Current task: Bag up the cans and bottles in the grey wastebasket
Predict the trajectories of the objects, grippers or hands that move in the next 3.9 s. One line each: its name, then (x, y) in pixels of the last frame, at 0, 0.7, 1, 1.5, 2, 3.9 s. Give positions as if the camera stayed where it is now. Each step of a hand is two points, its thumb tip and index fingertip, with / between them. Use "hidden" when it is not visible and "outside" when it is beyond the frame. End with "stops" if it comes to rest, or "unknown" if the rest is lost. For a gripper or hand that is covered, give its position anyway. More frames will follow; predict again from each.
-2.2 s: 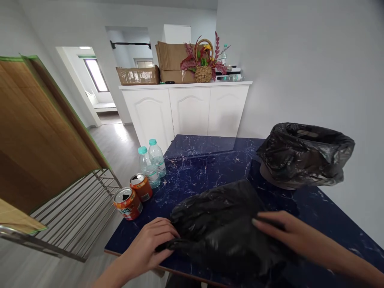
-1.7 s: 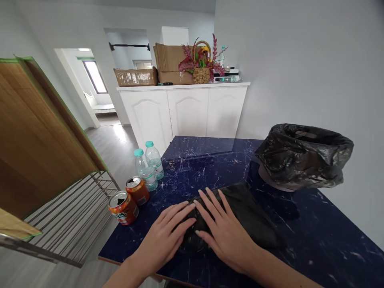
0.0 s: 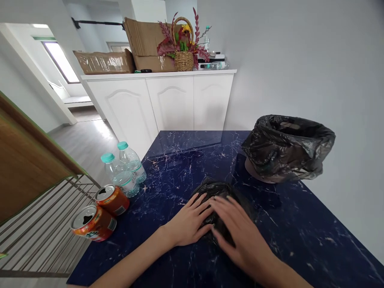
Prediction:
folded black trash bag: (221, 204) (210, 206) (214, 209) (212, 208) (215, 216) (275, 209)
grey wastebasket: (276, 162) (276, 162) (276, 162) (276, 162) (276, 162) (255, 155)
translucent black bin liner: (288, 147) (288, 147) (288, 147) (288, 147) (288, 147) (259, 142)
left hand: (212, 229)/(220, 206) (198, 204)/(198, 182) (211, 215)/(215, 195) (207, 215)/(210, 195) (189, 196)/(195, 191) (192, 198)/(194, 195)
right hand: (219, 226)/(212, 201) (219, 220)/(211, 200) (211, 220)/(205, 199) (212, 219)/(205, 198) (229, 215)/(232, 213) (260, 136)/(271, 138)

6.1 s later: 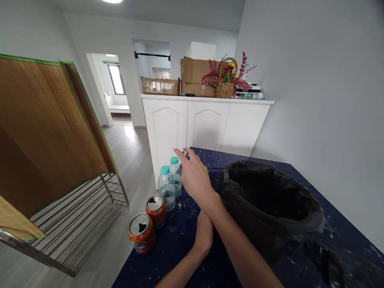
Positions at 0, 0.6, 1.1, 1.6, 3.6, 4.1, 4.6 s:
clear bottle with teal cap: (176, 176) (186, 162) (297, 175) (252, 189) hidden (258, 200) (258, 200)
clear bottle with teal cap: (167, 190) (167, 190) (167, 190) (167, 190) hidden (281, 193) (280, 214)
left hand: (212, 208)/(215, 202) (212, 205)/(216, 202) (209, 197)/(215, 195) (216, 199)/(218, 192) (218, 202)/(223, 199) unknown
right hand: (190, 168)/(175, 150) (193, 165)/(176, 152) (342, 183)/(326, 155) (255, 187)/(243, 178) unknown

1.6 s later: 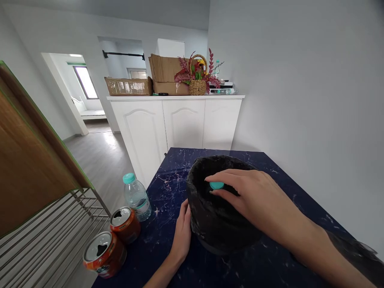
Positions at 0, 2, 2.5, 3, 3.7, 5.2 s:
clear bottle with teal cap: (217, 190) hidden (215, 204) (215, 204) hidden hidden
clear bottle with teal cap: (137, 198) hidden (241, 191) (241, 212) stops
orange soda can: (125, 225) (125, 225) (125, 225) (125, 225) (125, 225) (183, 202)
left hand: (188, 205)/(193, 196) (189, 208)/(198, 202) unknown

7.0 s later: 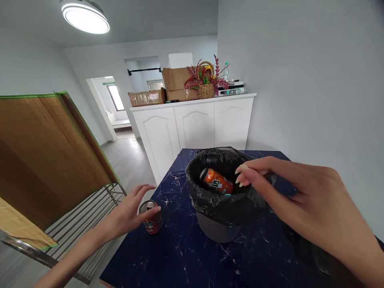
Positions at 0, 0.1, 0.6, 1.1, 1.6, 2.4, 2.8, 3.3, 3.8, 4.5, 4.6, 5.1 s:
translucent black bin liner: (226, 189) (226, 189) (226, 189) (226, 189) (225, 191) (210, 192) (208, 172) (209, 157) (207, 149) (200, 147) (199, 138) (95, 84)
orange soda can: (151, 218) (151, 217) (172, 156) (219, 184) (219, 184) (219, 184) (219, 184) hidden hidden hidden hidden hidden
left hand: (158, 207)/(159, 189) (154, 218)/(157, 199) (173, 162)/(161, 142) (188, 163)/(189, 161) (195, 172)/(202, 180) (163, 161)/(157, 159) (167, 125)/(173, 127) (163, 118)/(166, 120) (158, 106)/(159, 108) (151, 80)/(132, 87) (133, 55)/(111, 60) unknown
right hand: (249, 174)/(243, 180) (247, 175)/(242, 180) (250, 172)/(243, 176) (254, 159)/(248, 165) (260, 176)/(242, 180) (261, 148)/(266, 151) (241, 125)/(236, 128) (251, 117)/(245, 119) (264, 87)/(261, 90) (267, 55)/(274, 64) (277, 35)/(284, 45) unknown

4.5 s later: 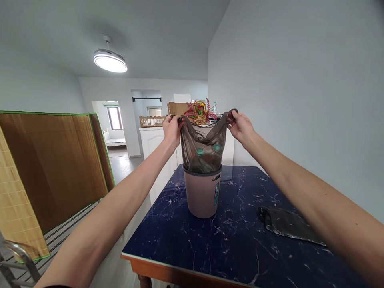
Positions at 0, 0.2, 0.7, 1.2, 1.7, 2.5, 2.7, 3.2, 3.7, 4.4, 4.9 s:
translucent black bin liner: (203, 148) (203, 143) (181, 120) (176, 217) (191, 203) (204, 225) (204, 239) (204, 237) (208, 229) (208, 238) (210, 241)
left hand: (181, 116)/(175, 118) (177, 107)/(171, 109) (104, 75)/(97, 75) (110, 156)/(97, 163) (124, 175)/(110, 177) (179, 165)/(171, 161) (194, 170)/(190, 161) (206, 204)/(202, 182) (167, 174)/(168, 181) (169, 170)/(169, 183) (228, 210)/(209, 186)
right hand: (232, 109)/(235, 113) (234, 103)/(236, 108) (244, 74)/(244, 76) (246, 137)/(250, 134) (263, 158)/(267, 160) (212, 175)/(217, 176) (187, 195)/(187, 174) (188, 182)/(185, 182) (264, 168)/(260, 177) (250, 195)/(229, 194) (220, 171)/(200, 170)

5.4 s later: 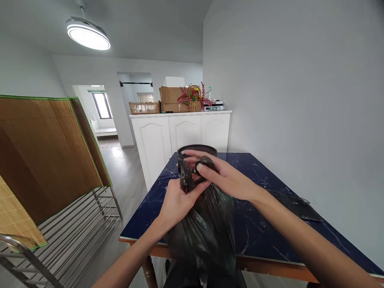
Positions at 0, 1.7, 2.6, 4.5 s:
translucent black bin liner: (203, 222) (182, 248) (179, 234) (190, 236)
left hand: (207, 180)/(198, 193) (188, 194)/(206, 195) (189, 219)/(158, 174) (181, 203)/(195, 205)
right hand: (198, 169)/(183, 153) (167, 233)/(169, 224) unknown

